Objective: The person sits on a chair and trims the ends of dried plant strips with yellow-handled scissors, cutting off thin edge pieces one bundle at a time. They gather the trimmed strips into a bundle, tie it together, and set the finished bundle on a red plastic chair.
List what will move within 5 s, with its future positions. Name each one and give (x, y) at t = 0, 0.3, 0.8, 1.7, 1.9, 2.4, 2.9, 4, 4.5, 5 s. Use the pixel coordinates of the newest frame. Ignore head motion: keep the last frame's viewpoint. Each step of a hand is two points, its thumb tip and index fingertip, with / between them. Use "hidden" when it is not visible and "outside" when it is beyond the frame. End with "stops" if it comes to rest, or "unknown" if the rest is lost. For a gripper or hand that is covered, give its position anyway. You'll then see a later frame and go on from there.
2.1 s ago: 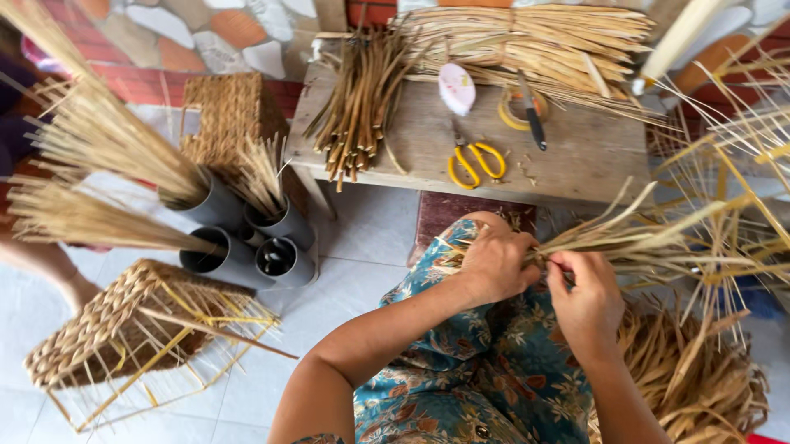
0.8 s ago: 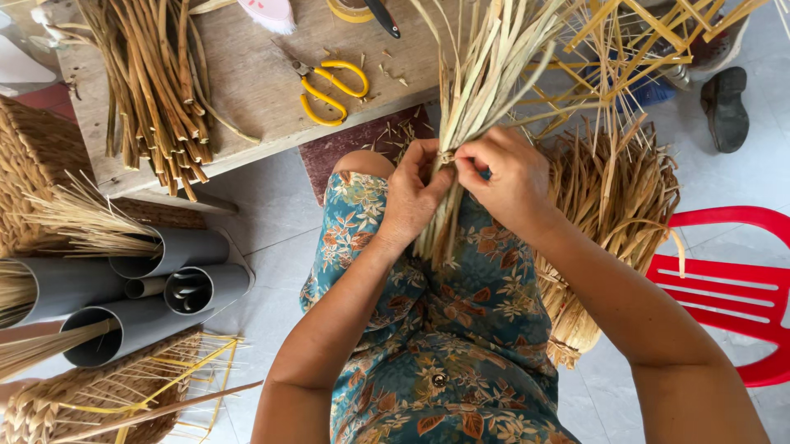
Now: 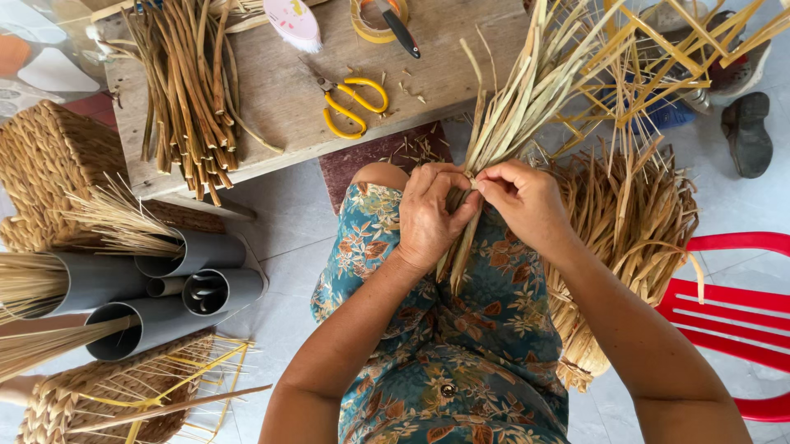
bundle of pale green dried strips: (504, 130) (507, 128) (499, 133) (556, 119) (555, 106) (474, 82) outside outside stops
left hand: (476, 194)/(462, 184) (473, 196)/(460, 190) (472, 193)/(456, 183) (505, 251)/(498, 210) (499, 254)/(499, 215) (443, 224)/(443, 187) outside (379, 175)/(377, 155) (327, 193)/(322, 191) (320, 132)/(320, 123)
right hand: (479, 183)/(481, 178) (481, 190)/(480, 179) (490, 187)/(494, 173) (519, 143)/(522, 115) (541, 110)/(545, 77) (577, 62)/(533, 57) (485, 68)/(475, 60) (470, 83)/(463, 78) (471, 88)/(466, 85) (352, 122)/(345, 97)

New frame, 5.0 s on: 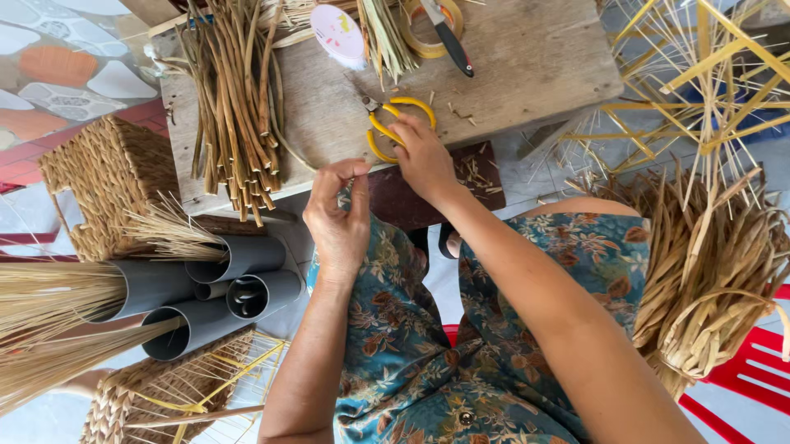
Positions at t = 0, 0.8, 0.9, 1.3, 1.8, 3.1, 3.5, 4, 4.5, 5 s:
yellow-handled scissors: (388, 120) (517, 131) (573, 116) (624, 107) (566, 113) (461, 155) (462, 135) (475, 117) (460, 115) (468, 115)
left hand: (361, 174)/(362, 167) (392, 155)/(384, 115) (408, 132)/(388, 87) (560, 192)/(563, 143) (504, 191)/(513, 173) (520, 396)/(548, 409) (457, 184)/(457, 155) (512, 198)/(521, 185) (503, 176)/(510, 164) (528, 177)/(538, 168)
right hand: (396, 147)/(390, 122) (531, 157)/(521, 121) (569, 147)/(569, 111) (608, 135)/(619, 99) (554, 143)/(569, 107) (466, 177)/(479, 147) (471, 155)/(471, 128) (481, 126)/(480, 97) (470, 134)/(477, 100) (686, 196)/(697, 178)

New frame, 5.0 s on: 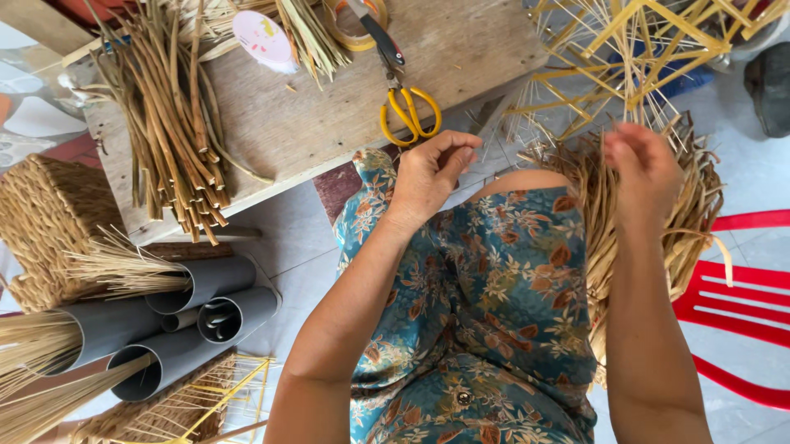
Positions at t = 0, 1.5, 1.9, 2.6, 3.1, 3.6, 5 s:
red plastic chair: (731, 302) (731, 302) (727, 297) (757, 261) (785, 223) (772, 219) (772, 219)
left hand: (467, 152)/(475, 143) (436, 139)/(444, 128) (448, 140)/(457, 131) (481, 143)/(487, 136) (516, 147)/(522, 142) (519, 163)/(527, 156) (523, 216)/(522, 201)
right hand: (615, 149)/(622, 131) (685, 350)/(673, 364) (751, 345)/(704, 352) outside/(745, 326) (784, 277)/(784, 286) (676, 239)/(694, 231) (561, 217)/(569, 213)

